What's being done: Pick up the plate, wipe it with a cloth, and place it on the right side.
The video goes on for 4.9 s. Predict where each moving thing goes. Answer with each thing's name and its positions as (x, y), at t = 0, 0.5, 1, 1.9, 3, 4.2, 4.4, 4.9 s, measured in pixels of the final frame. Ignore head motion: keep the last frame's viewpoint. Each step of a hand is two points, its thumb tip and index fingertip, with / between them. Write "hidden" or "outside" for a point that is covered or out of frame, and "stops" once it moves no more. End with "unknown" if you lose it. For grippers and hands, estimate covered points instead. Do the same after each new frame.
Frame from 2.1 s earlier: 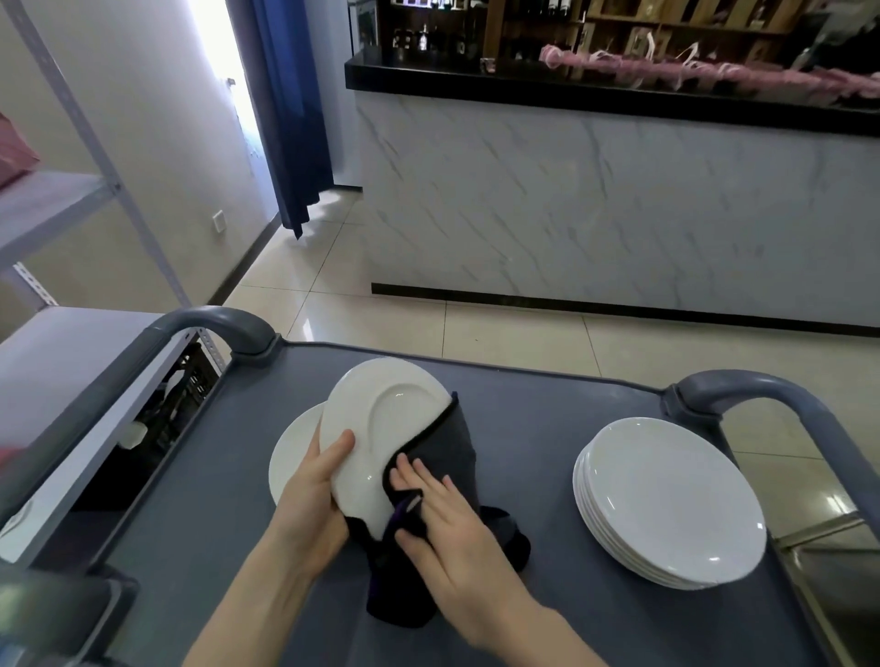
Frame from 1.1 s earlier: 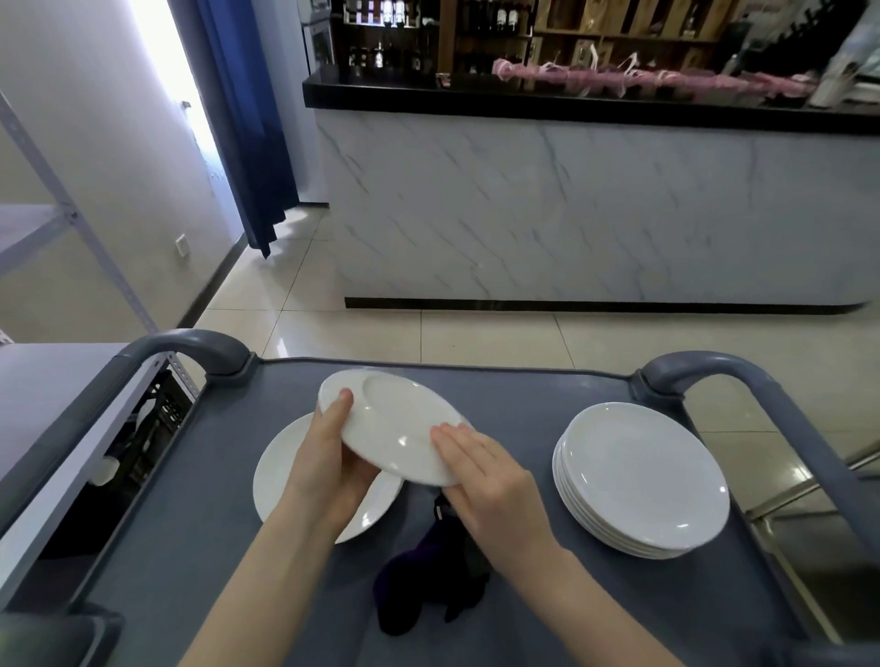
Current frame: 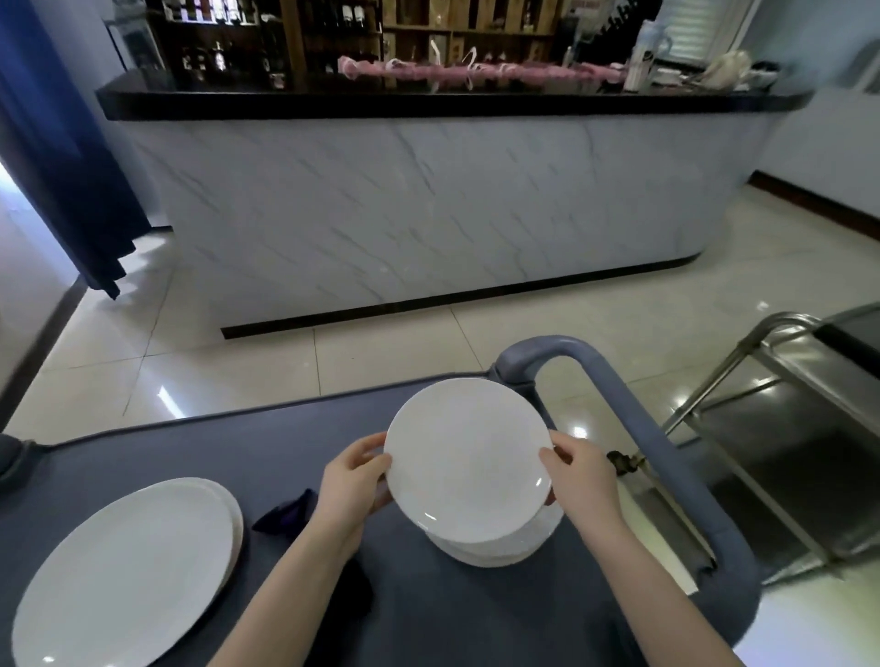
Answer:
white round plate: (467, 459) (494, 470) stops
white round plate: (124, 578) (124, 578) (124, 578) (174, 573) (217, 501) (203, 529) (229, 514) (270, 501)
dark gray and purple cloth: (323, 564) (323, 564) (323, 564) (323, 564) (323, 564) (326, 533) (274, 543) (272, 571)
left hand: (386, 466)/(396, 442) (420, 482)/(439, 445) (372, 479)/(384, 459) (37, 630)/(40, 579) (113, 550)/(98, 520) (57, 559)/(46, 522) (93, 530)/(90, 493) (141, 540)/(150, 496)
right hand: (547, 453)/(535, 464) (564, 465)/(563, 477) (525, 450)/(523, 428) (221, 557)/(224, 531) (266, 509)/(270, 461) (353, 496)/(323, 476) (283, 518)/(240, 502) (194, 559)/(169, 504)

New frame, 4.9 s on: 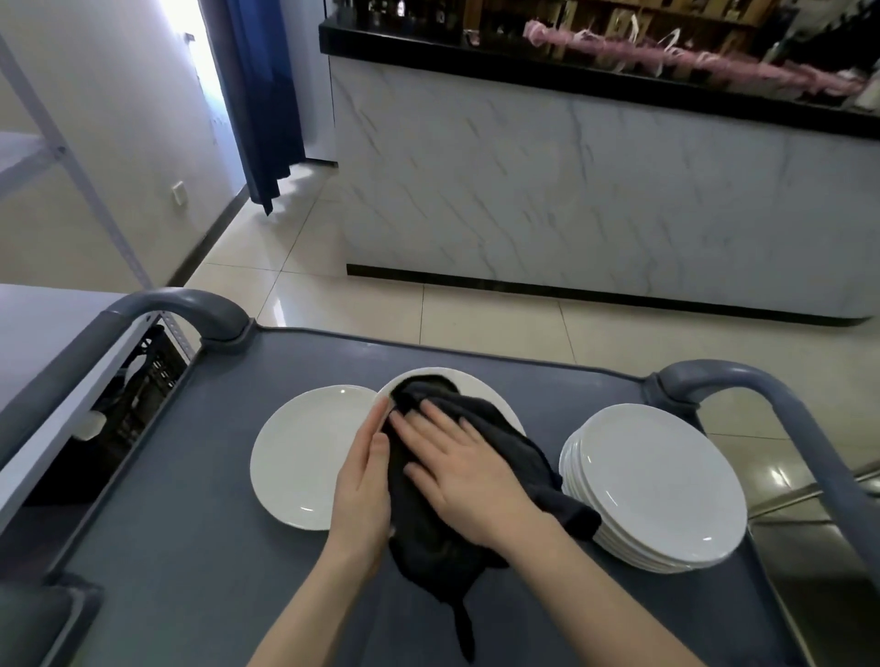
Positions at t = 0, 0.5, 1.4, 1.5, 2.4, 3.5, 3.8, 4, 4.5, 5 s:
white round plate: (448, 433) (415, 440) (408, 421) (402, 423) (382, 426) (420, 455) (437, 447) (446, 479) (439, 456) (437, 509)
dark gray and purple cloth: (467, 495) (458, 485) (449, 452) (441, 447) (424, 500) (444, 533) (455, 528) (476, 506) (443, 538) (486, 534)
left hand: (377, 430)/(389, 396) (361, 417)/(373, 391) (355, 406)/(369, 368) (336, 397)/(361, 368) (305, 400)/(332, 374) (347, 432)/(341, 393) (380, 445)/(370, 399) (397, 455)/(404, 408) (372, 436)/(359, 396) (409, 452)/(439, 446)
right hand: (409, 461)/(396, 408) (413, 541)/(387, 494) (372, 445)/(363, 388) (366, 482)/(346, 429) (382, 540)/(360, 482) (471, 474)/(494, 419) (486, 449)/(501, 425) (497, 411)/(492, 394) (484, 473)/(488, 455) (489, 446)/(477, 429)

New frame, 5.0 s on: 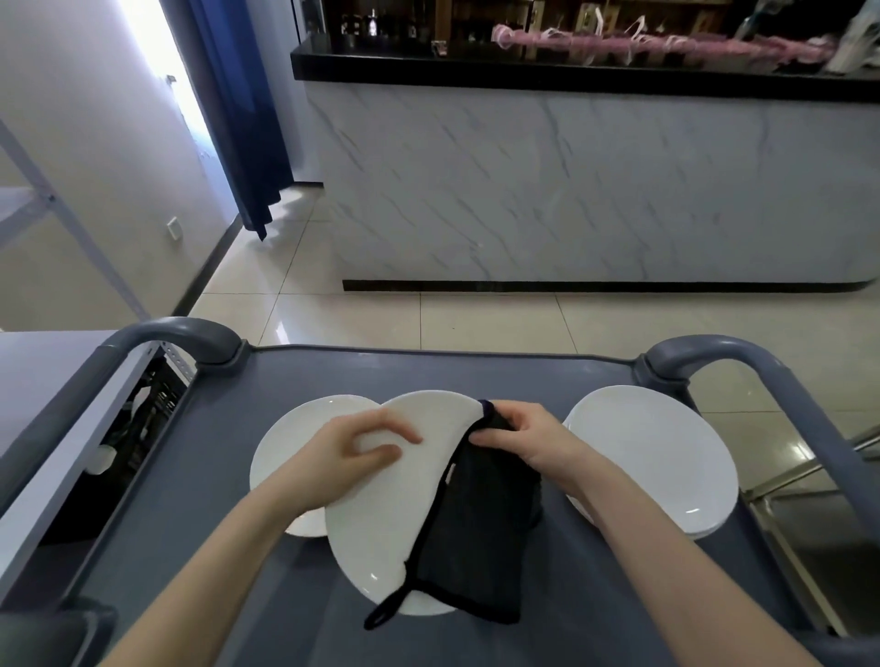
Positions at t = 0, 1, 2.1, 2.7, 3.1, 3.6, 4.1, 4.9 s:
white round plate: (415, 498) (407, 484) (414, 507) (427, 445) (402, 489) (413, 489) (424, 454) (403, 482)
dark gray and purple cloth: (476, 523) (471, 489) (485, 512) (457, 512) (468, 496) (480, 535) (452, 521) (458, 507)
left hand: (393, 450)/(420, 440) (381, 443)/(410, 390) (400, 448)/(425, 424) (373, 429)/(372, 412) (393, 436)/(406, 426) (368, 442)/(374, 421) (367, 447)/(367, 416) (372, 437)/(384, 429)
right hand: (471, 437)/(458, 421) (450, 421)/(440, 402) (457, 442)/(447, 425) (495, 422)/(489, 402) (445, 431)/(433, 414) (481, 457)/(472, 433) (494, 422)/(483, 406) (457, 429)/(447, 415)

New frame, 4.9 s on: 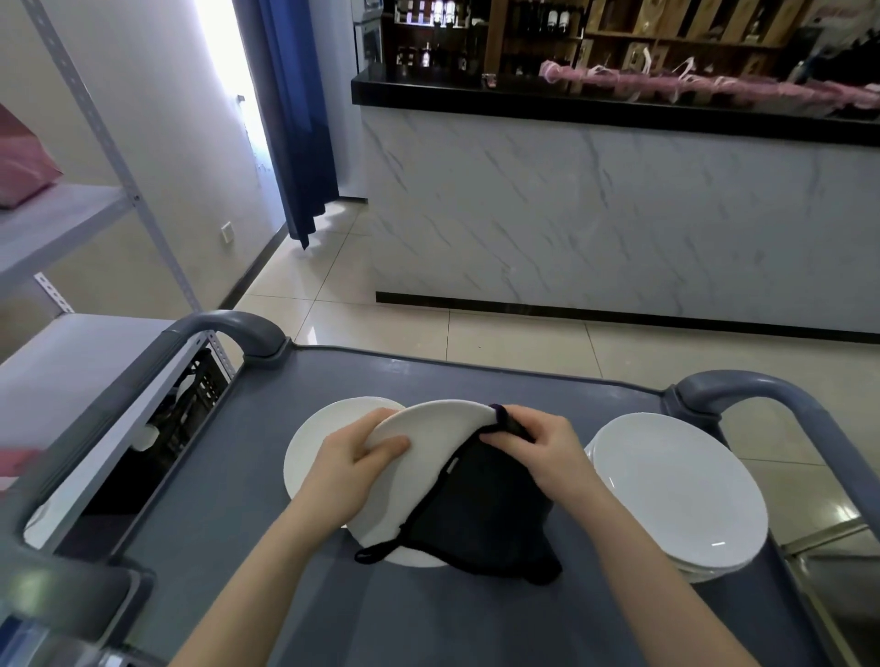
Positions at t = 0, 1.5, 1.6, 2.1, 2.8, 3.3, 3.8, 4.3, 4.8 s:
white round plate: (432, 479) (414, 497) (409, 499) (430, 482) (442, 463) (393, 504) (415, 466) (434, 466) (427, 472)
dark gray and purple cloth: (481, 509) (476, 515) (475, 515) (488, 547) (456, 524) (464, 523) (480, 538) (488, 518) (489, 510)
left hand: (407, 432)/(418, 426) (427, 444)/(427, 453) (422, 442)/(426, 450) (383, 435)/(391, 432) (388, 430)/(390, 414) (407, 439)/(405, 445) (363, 421)/(365, 427) (350, 410)/(363, 412) (414, 432)/(400, 439)
right hand: (485, 434)/(477, 421) (435, 442)/(434, 433) (445, 439)/(440, 431) (496, 485)/(489, 468) (509, 450)/(496, 437) (437, 443)/(433, 432) (482, 464)/(474, 447) (491, 445)/(475, 423) (480, 529)/(462, 473)

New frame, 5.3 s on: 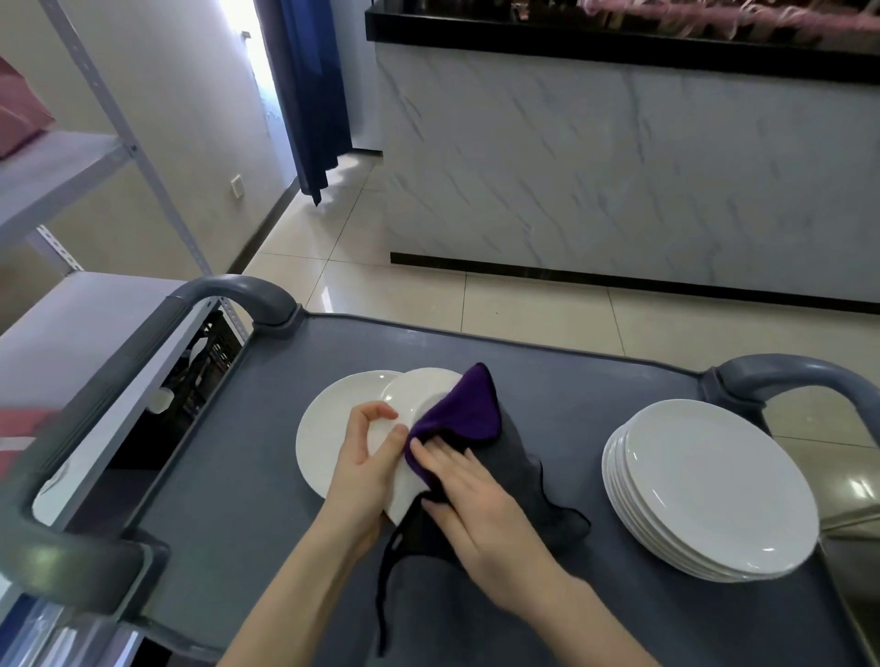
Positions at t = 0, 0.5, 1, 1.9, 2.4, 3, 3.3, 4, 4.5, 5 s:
white round plate: (421, 443) (399, 435) (401, 435) (514, 412) (642, 437) (713, 480) (707, 481) (722, 482) stops
white round plate: (341, 432) (341, 432) (341, 432) (341, 432) (341, 432) (341, 432) (341, 432) (341, 432) (341, 432) (301, 374)
dark gray and purple cloth: (481, 481) (469, 484) (473, 518) stops
left hand: (403, 426)/(400, 416) (360, 409)/(353, 410) (368, 400)/(359, 395) (440, 370)/(443, 351) (553, 404)/(564, 398) (630, 451)/(655, 429) (627, 450)/(658, 430) (465, 421)/(480, 413) (316, 445)/(317, 411) (305, 457)/(314, 417)
right hand: (421, 495)/(411, 437) (422, 515)/(415, 457) (470, 469)/(464, 414) (589, 420)/(581, 416) (744, 450)/(748, 430) (814, 498)/(802, 471) (805, 499)/(799, 472) (607, 439)/(595, 422) (427, 440)/(438, 418) (425, 450)/(434, 428)

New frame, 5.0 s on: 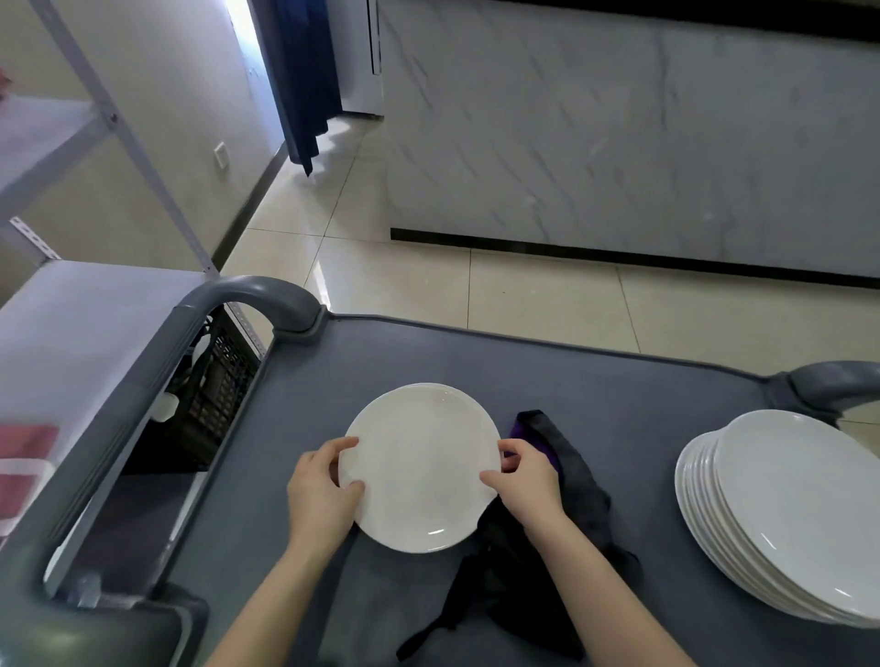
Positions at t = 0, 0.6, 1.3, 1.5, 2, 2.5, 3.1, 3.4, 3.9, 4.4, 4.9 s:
white round plate: (421, 468) (464, 443) (440, 448) (428, 461) (474, 456) (576, 469) (532, 472) (548, 467) (551, 480) (559, 498) (549, 476)
dark gray and purple cloth: (543, 550) (543, 550) (543, 550) (544, 531) (638, 524) (608, 526) (598, 540) (591, 542) (596, 533) (597, 513) (598, 549)
left hand: (352, 490)/(359, 443) (394, 466)/(384, 428) (381, 459)/(376, 442) (368, 472)/(359, 450) (404, 450)/(408, 427) (473, 427)/(504, 407) (446, 438)/(461, 403) (479, 434)/(480, 401) (497, 447)/(487, 407) (480, 455)/(498, 416) (459, 443)/(483, 410)
right hand: (485, 477)/(491, 449) (538, 444)/(540, 407) (519, 529)/(516, 501) (499, 567)/(498, 518) (693, 476)/(669, 486) (587, 583)/(564, 541) (592, 453)/(589, 397) (522, 551)/(499, 489) (504, 521)/(484, 458) (530, 442)/(524, 384) (531, 561)/(512, 499)

